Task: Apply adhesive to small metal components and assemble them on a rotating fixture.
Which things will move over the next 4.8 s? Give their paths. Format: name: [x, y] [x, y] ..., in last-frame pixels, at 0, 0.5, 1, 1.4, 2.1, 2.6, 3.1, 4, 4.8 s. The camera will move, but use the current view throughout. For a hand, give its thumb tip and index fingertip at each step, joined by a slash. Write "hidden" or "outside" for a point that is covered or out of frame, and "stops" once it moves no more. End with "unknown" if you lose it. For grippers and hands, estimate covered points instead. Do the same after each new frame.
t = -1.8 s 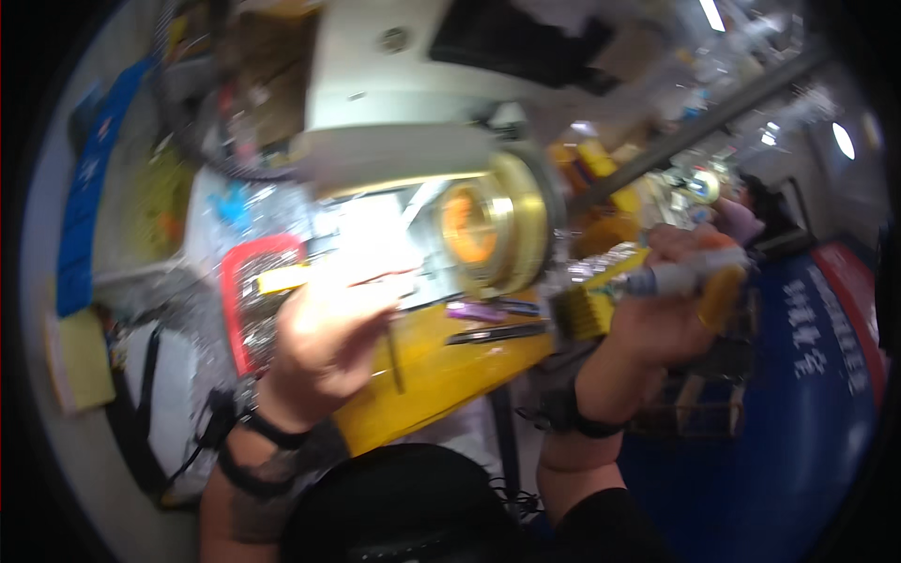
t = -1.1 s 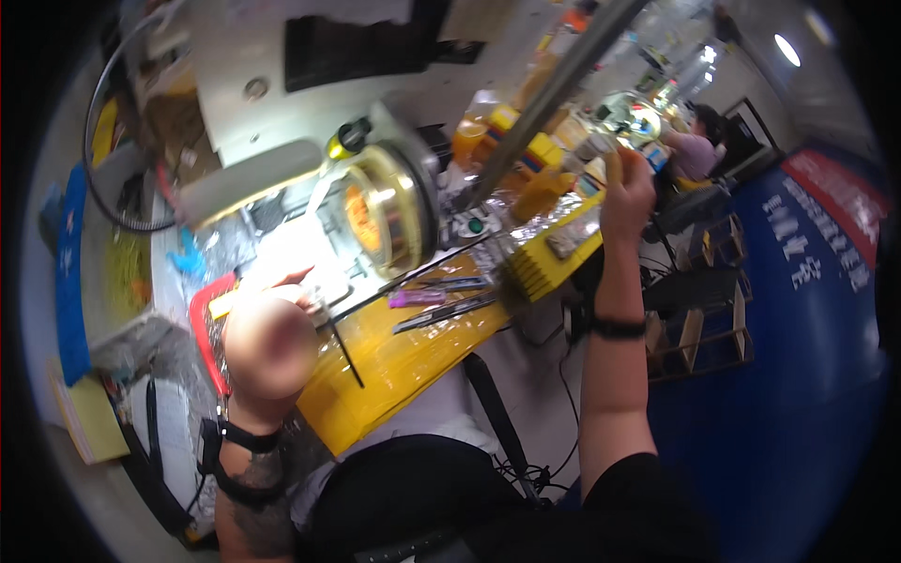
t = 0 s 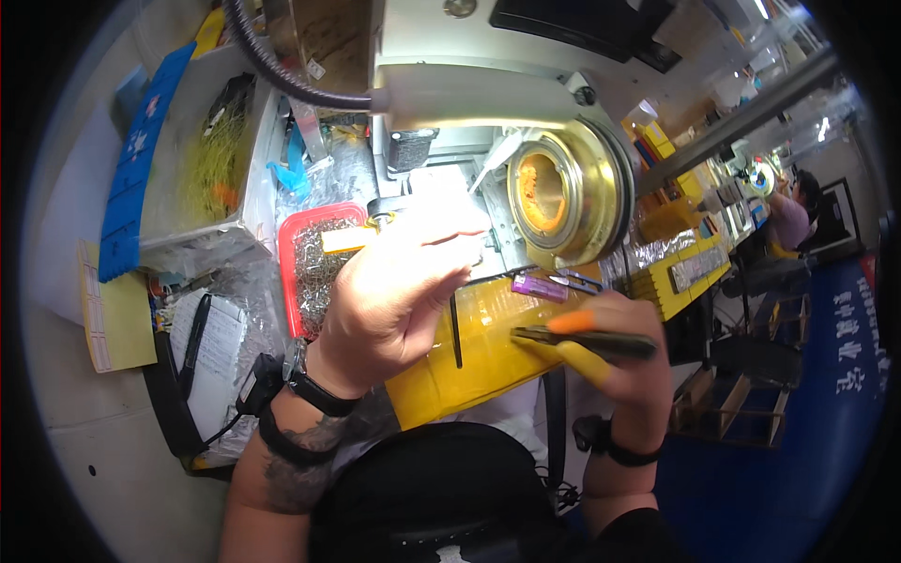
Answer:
black utility knife: [588, 341] [571, 349] [566, 349] [580, 353] [535, 313] stops
left hand: [454, 276]/[473, 252] [458, 275]/[475, 248] [456, 273]/[474, 246] [456, 273]/[476, 245] [501, 260]/[493, 264] [494, 256]/[484, 269] [486, 205]/[469, 202] [315, 192]/[321, 184] [297, 215]/[289, 202]
right hand: [562, 357]/[565, 324] [537, 336]/[563, 324] [528, 341]/[557, 327] [555, 344]/[570, 328] [585, 305]/[603, 289] [559, 280]/[563, 278] [618, 200]/[629, 178] [809, 223]/[808, 208] unknown

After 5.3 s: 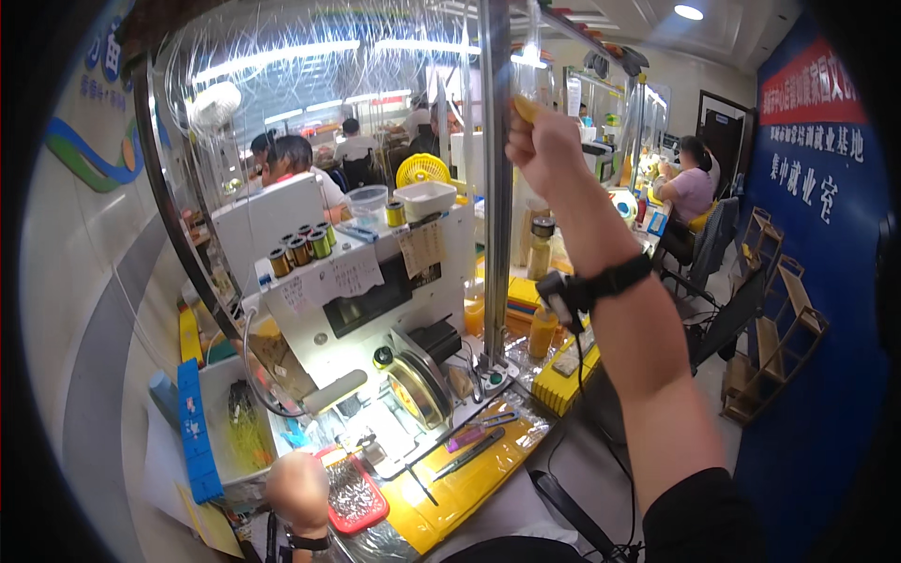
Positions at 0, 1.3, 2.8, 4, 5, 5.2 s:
left hand: [304, 457]/[305, 452] [303, 463]/[299, 455] [403, 440]/[403, 436] [316, 476]/[314, 471] [331, 505]/[330, 493] [345, 499]/[341, 492]
right hand: [524, 102]/[523, 108] [492, 336]/[487, 338] [439, 365]/[427, 367] [389, 500]/[381, 497] [474, 459]/[473, 450] [472, 460]/[472, 450]

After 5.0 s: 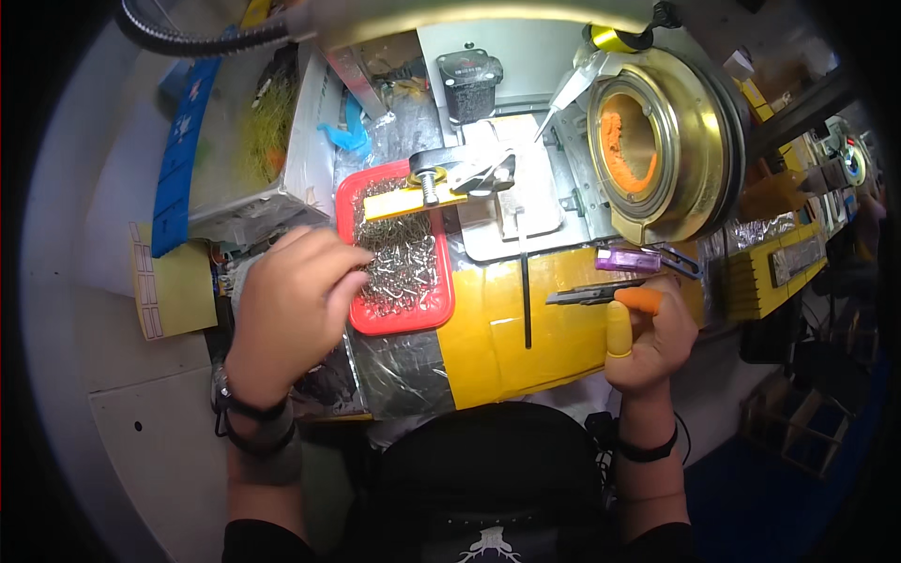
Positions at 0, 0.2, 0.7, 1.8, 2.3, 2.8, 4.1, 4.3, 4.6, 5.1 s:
small metal hook: hidden hidden [391, 273] [373, 301] [508, 141] [507, 142] [494, 139] [495, 137] hidden hidden
left hand: [344, 289]/[351, 267] [374, 280]/[370, 268] [375, 273]/[374, 267] [366, 287]/[347, 294] [473, 136]/[481, 125] [456, 150]/[471, 128] [441, 210]/[484, 137] [436, 218]/[477, 135] [450, 223]/[473, 130] [429, 116]/[471, 90]
right hand: [611, 310]/[621, 297] [606, 309]/[620, 295] [611, 301]/[624, 289] [397, 296]/[404, 292] [523, 148]/[529, 165] [517, 154]/[521, 161] [512, 146]/[506, 157] [508, 144]/[503, 154] [507, 145]/[504, 156] [515, 146]/[516, 162]

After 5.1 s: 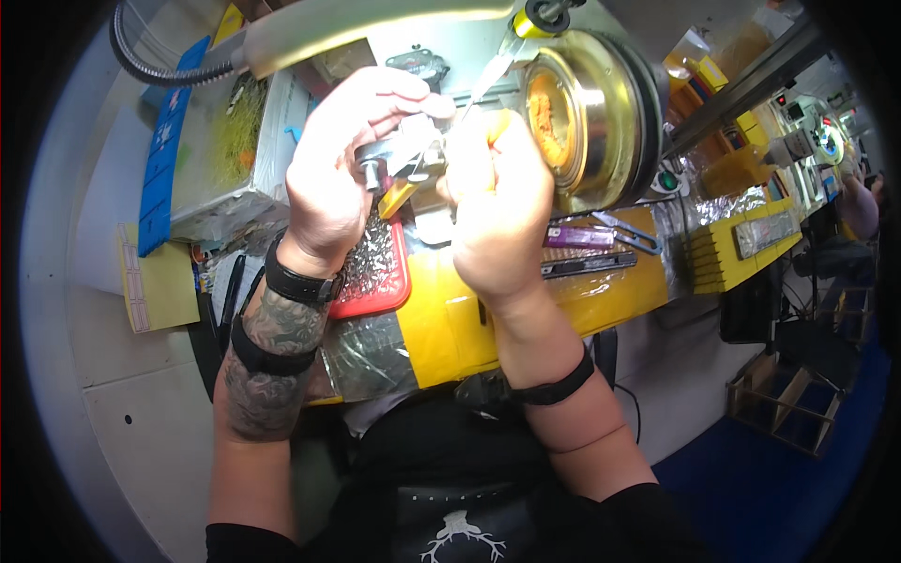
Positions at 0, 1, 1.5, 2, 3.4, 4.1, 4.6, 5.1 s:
thin black rod tool: [483, 312] [483, 312] [483, 312] [483, 312] [483, 312] [483, 312] [474, 269] [473, 194]
left hand: [371, 115]/[409, 88] [480, 243]/[471, 222] [330, 172]/[328, 172] [368, 199]/[361, 197] [436, 253]/[388, 238] [427, 104]/[421, 103] [407, 237]/[390, 230] [421, 269]/[415, 263]
right hand: [450, 135]/[452, 150] [684, 126]/[674, 110] [668, 124]/[656, 109] [660, 115]/[650, 102] [465, 151]/[458, 166] [449, 139]/[445, 116] [488, 301]/[467, 280] [489, 230]/[485, 211]

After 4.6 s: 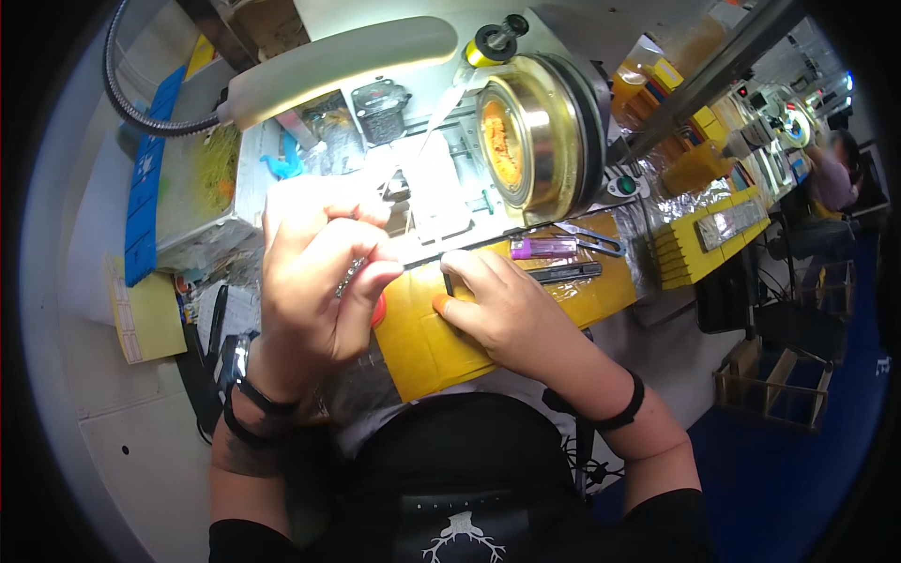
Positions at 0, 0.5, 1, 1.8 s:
thin black rod tool: [449, 286] [445, 216] [439, 219] [516, 290]
left hand: [385, 260]/[369, 254] [399, 289]/[393, 283] [372, 292]/[365, 285] [387, 292]/[376, 291]
right hand: [464, 315]/[442, 296] [460, 249]/[456, 231] [466, 266]/[444, 232] [485, 305]/[487, 276]

